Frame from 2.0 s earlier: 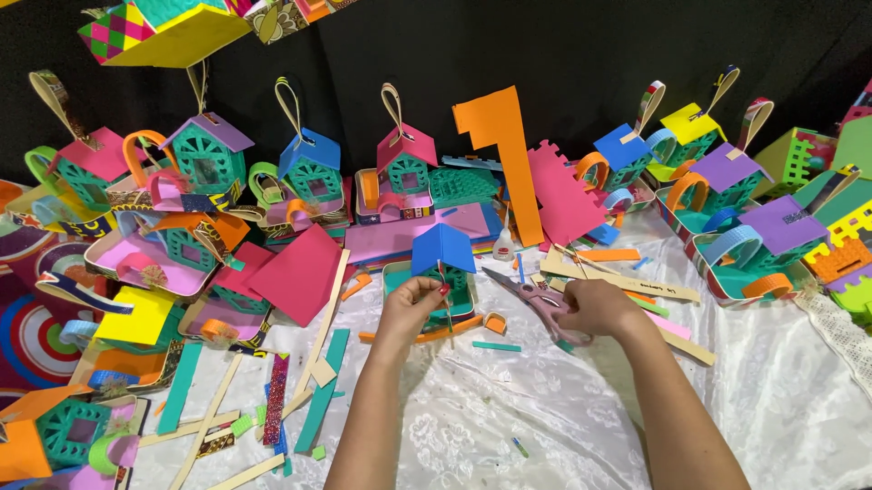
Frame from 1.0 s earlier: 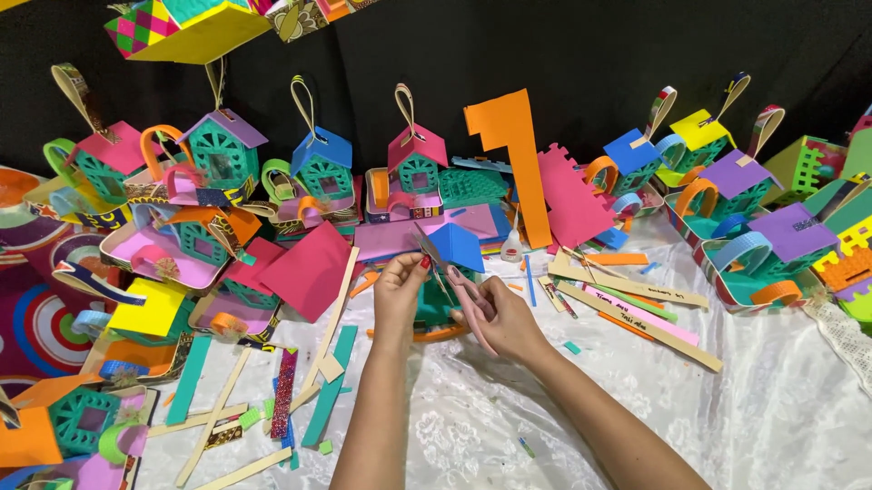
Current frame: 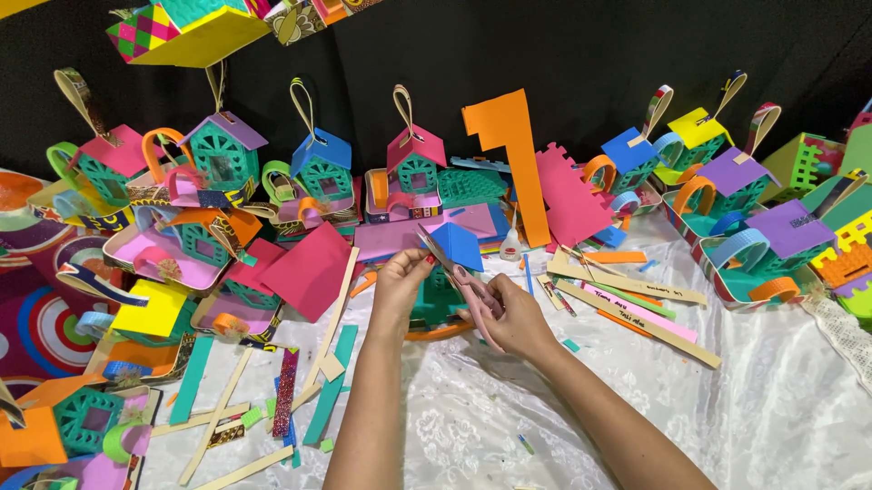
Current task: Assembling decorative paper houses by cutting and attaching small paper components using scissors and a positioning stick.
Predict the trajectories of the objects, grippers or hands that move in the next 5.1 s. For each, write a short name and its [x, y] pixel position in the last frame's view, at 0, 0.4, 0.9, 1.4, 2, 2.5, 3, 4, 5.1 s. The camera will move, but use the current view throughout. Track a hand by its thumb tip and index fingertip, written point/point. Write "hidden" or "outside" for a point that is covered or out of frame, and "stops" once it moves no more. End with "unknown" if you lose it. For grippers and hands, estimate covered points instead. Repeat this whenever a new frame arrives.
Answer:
pink-handled scissors: [461, 280] [475, 279] [489, 275] [499, 272] [466, 281] [465, 282] [465, 280] [463, 283] [528, 282]
thin cardboard stick: [436, 269] [456, 324] [464, 312] [465, 321] [433, 273] [429, 270] [427, 268] [425, 269] [435, 289]
left hand: [434, 257]/[433, 251] [453, 304]/[452, 297] [458, 294]/[459, 285] [461, 313]/[464, 304] [438, 272]/[437, 267] [436, 268]/[435, 264] [430, 267]/[426, 261] [428, 264]/[429, 260] [427, 274]/[429, 267]
right hand: [460, 316]/[487, 300] [475, 308]/[493, 301] [485, 299]/[496, 292] [499, 300]/[509, 296] [473, 317]/[497, 300] [479, 315]/[496, 297] [482, 319]/[498, 302] [480, 319]/[497, 302] [528, 295]/[542, 288]

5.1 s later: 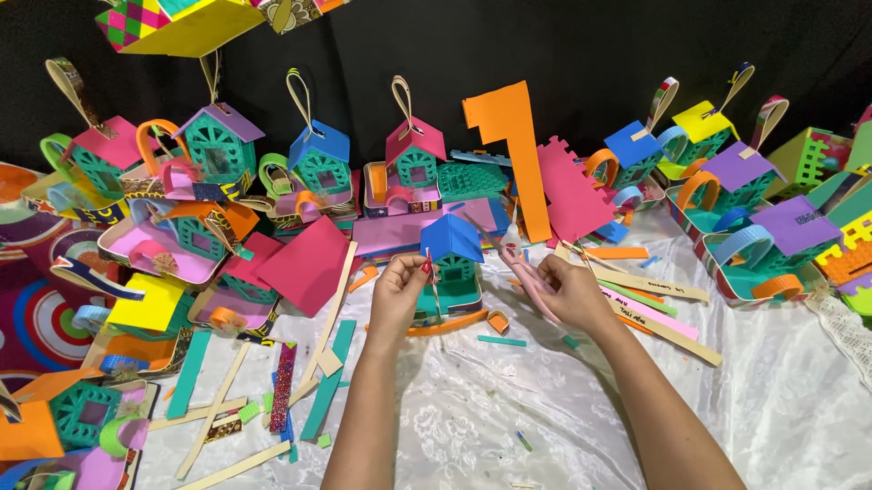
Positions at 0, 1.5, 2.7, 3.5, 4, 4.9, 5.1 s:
pink-handled scissors: [527, 276] [547, 282] stops
thin cardboard stick: [433, 283] [449, 322] [491, 311] stops
left hand: [425, 267]/[427, 261] [461, 313]/[450, 296] [485, 312]/[496, 294] [491, 319]/[497, 304] [489, 314]/[493, 306] [492, 318]/[489, 313] [492, 316]/[491, 302]
right hand: [527, 289]/[541, 283] [511, 299]/[500, 275] [502, 324]/[498, 321] [516, 309]/[507, 305] [515, 309]/[506, 304] stops

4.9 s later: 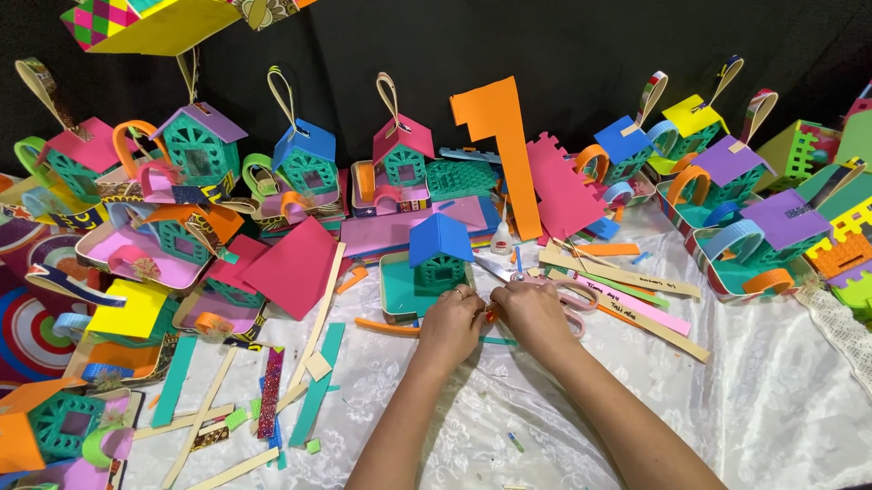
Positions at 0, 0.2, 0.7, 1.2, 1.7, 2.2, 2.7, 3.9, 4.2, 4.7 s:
thin cardboard stick: [489, 306] [487, 305] [489, 303] [487, 302] [488, 300] [477, 291] [458, 301] [485, 306] stops
left hand: [484, 317]/[481, 312] [483, 316]/[482, 301] [474, 310]/[487, 302] [479, 312]/[483, 296] [474, 310]/[485, 296] [473, 304]/[482, 285] [466, 296]/[473, 284] [474, 317]/[485, 310] [476, 312]/[478, 308] [477, 319]/[479, 316]
right hand: [501, 309]/[499, 307] [501, 307]/[500, 305] [502, 307]/[496, 302] [502, 307]/[496, 297] [501, 308]/[494, 297] [492, 293]/[486, 286] [498, 295]/[492, 282] [501, 314]/[490, 301] [507, 314]/[497, 303] [500, 312]/[493, 307]

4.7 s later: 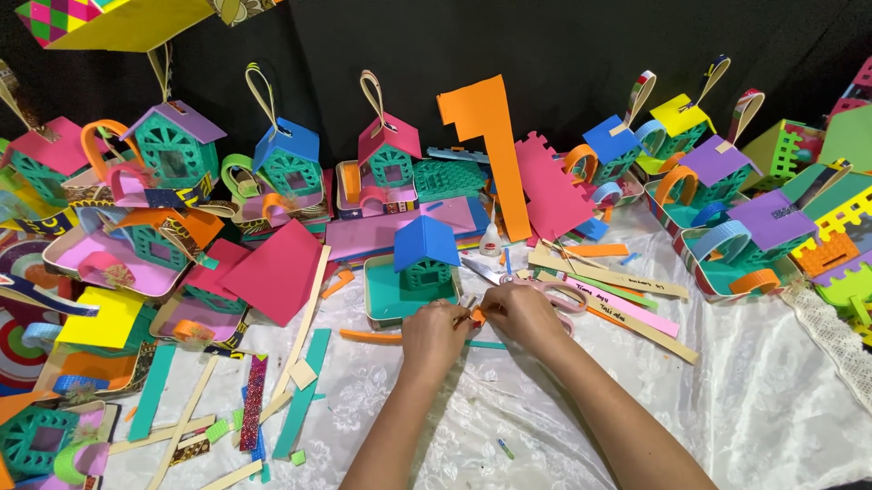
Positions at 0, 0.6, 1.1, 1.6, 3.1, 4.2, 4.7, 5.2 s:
thin cardboard stick: [470, 305] [439, 283] [437, 286] [444, 289] [454, 283] [457, 291] [465, 300] [457, 291]
small white glue bottle: [490, 241] [490, 241] [492, 237] [490, 236] [518, 255] [491, 268] [500, 261] [516, 261]
left hand: [466, 323]/[468, 319] [423, 303]/[436, 281] [416, 299]/[432, 283] [425, 308]/[439, 287] [469, 315]/[462, 298] [456, 304]/[447, 295] [468, 313]/[460, 299] [443, 305]/[453, 291]
right hand: [489, 316]/[482, 310] [516, 270]/[514, 255] [494, 253]/[502, 234] [491, 250]/[496, 238] [524, 268]/[521, 254] [485, 283]/[491, 268] [495, 277]/[502, 261] [531, 268]/[525, 253]

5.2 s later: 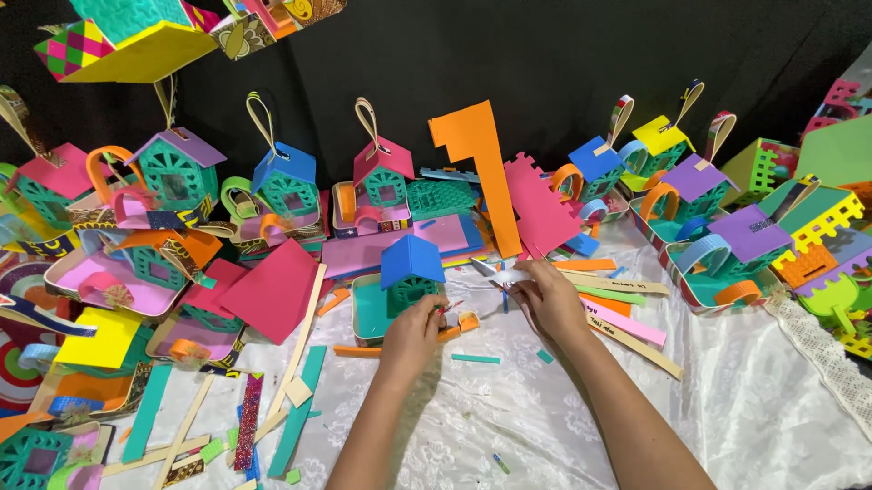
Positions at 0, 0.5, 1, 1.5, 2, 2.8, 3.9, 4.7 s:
small white glue bottle: [507, 276] [493, 277] [484, 271] [483, 271] [492, 278] [512, 275] stops
left hand: [437, 320]/[446, 307] [454, 331]/[460, 325] [460, 332]/[451, 316] [456, 327]/[456, 310] [432, 308]/[436, 302] stops
right hand: [522, 283]/[516, 268] [496, 288]/[495, 273] [469, 304]/[474, 290] [472, 300]/[476, 284] [493, 294]/[495, 279] [526, 281]/[519, 266] [519, 299]/[517, 269] [519, 291]/[518, 269]

